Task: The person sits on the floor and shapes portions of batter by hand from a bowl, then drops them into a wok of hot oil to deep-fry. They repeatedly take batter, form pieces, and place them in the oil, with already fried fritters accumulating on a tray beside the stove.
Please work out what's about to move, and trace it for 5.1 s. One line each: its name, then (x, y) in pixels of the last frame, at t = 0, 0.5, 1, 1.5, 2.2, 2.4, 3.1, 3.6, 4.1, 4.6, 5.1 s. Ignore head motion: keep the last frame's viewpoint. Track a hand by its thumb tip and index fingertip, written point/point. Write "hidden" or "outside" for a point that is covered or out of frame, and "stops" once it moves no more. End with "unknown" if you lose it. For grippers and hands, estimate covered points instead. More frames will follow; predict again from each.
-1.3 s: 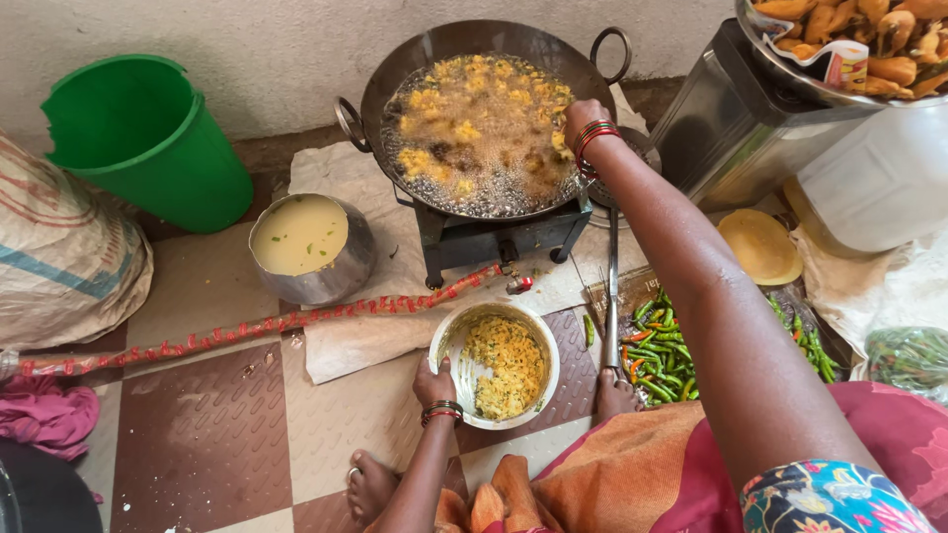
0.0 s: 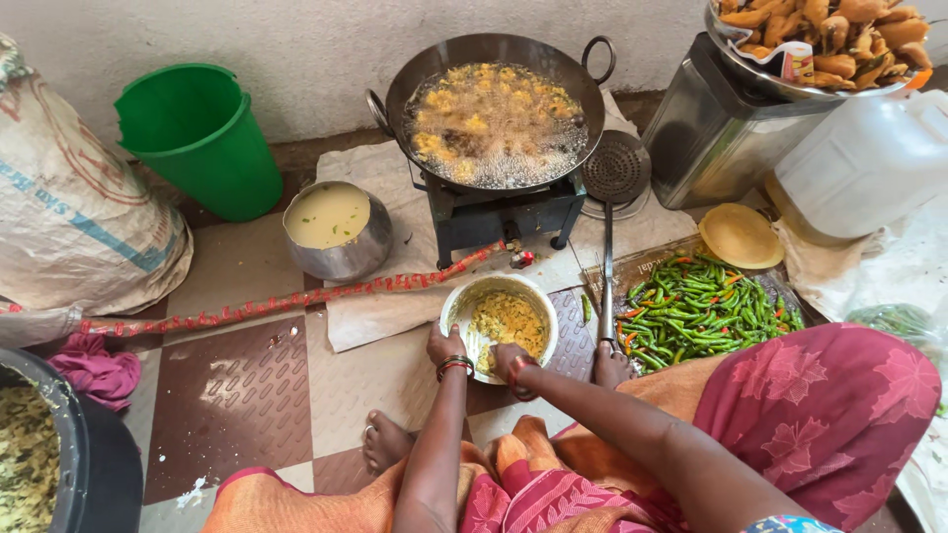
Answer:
steel bowl of yellow batter: (499, 327) (498, 327) (508, 326) (499, 329) (504, 347) (506, 353) (504, 346) (501, 336) (499, 326) stops
small lump of yellow batter: hidden hidden hidden (503, 349) (533, 153) hidden hidden hidden hidden hidden hidden
left hand: (456, 320)/(439, 313) (456, 318)/(440, 311) (461, 314)/(447, 304) (457, 317)/(441, 310) (458, 342)/(445, 333) (460, 347)/(448, 336) (459, 338)/(445, 330) (457, 328)/(441, 319) stops
right hand: (482, 363)/(489, 356) (498, 364)/(504, 355) (503, 369)/(507, 362) (500, 364)/(485, 357) (532, 148)/(550, 160) (547, 138)/(563, 136) (508, 322)/(500, 314) (479, 384)/(482, 382) (501, 362)/(503, 359) (473, 362)/(477, 355) (485, 379)/(492, 370)

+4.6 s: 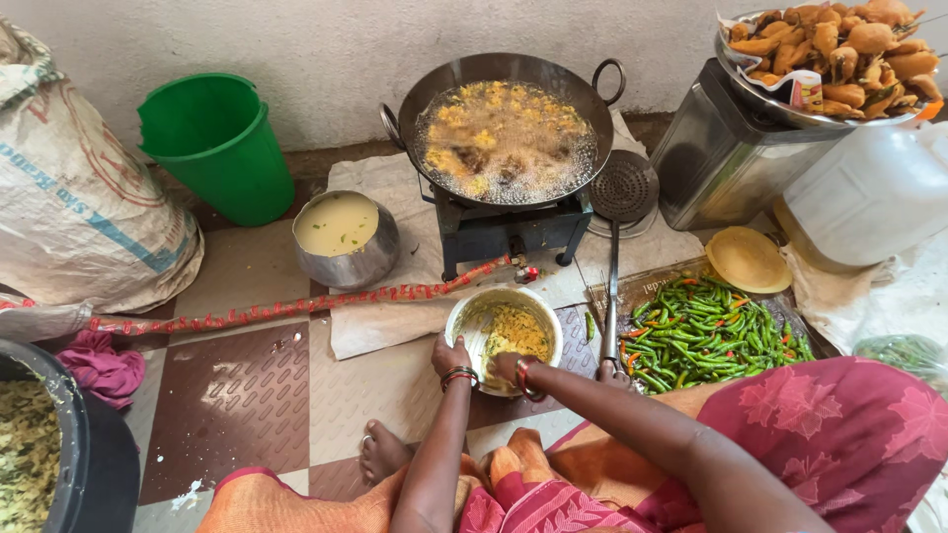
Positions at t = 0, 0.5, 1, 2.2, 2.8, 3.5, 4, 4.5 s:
small lump of yellow batter: hidden (504, 376) (519, 302) hidden hidden hidden hidden hidden
right hand: (475, 375)/(480, 368) (486, 393)/(494, 384) (518, 303)/(512, 306) (512, 303)/(505, 295) (499, 399)/(501, 396) (484, 384)/(468, 369) (529, 375)/(529, 370) (474, 377)/(483, 368)

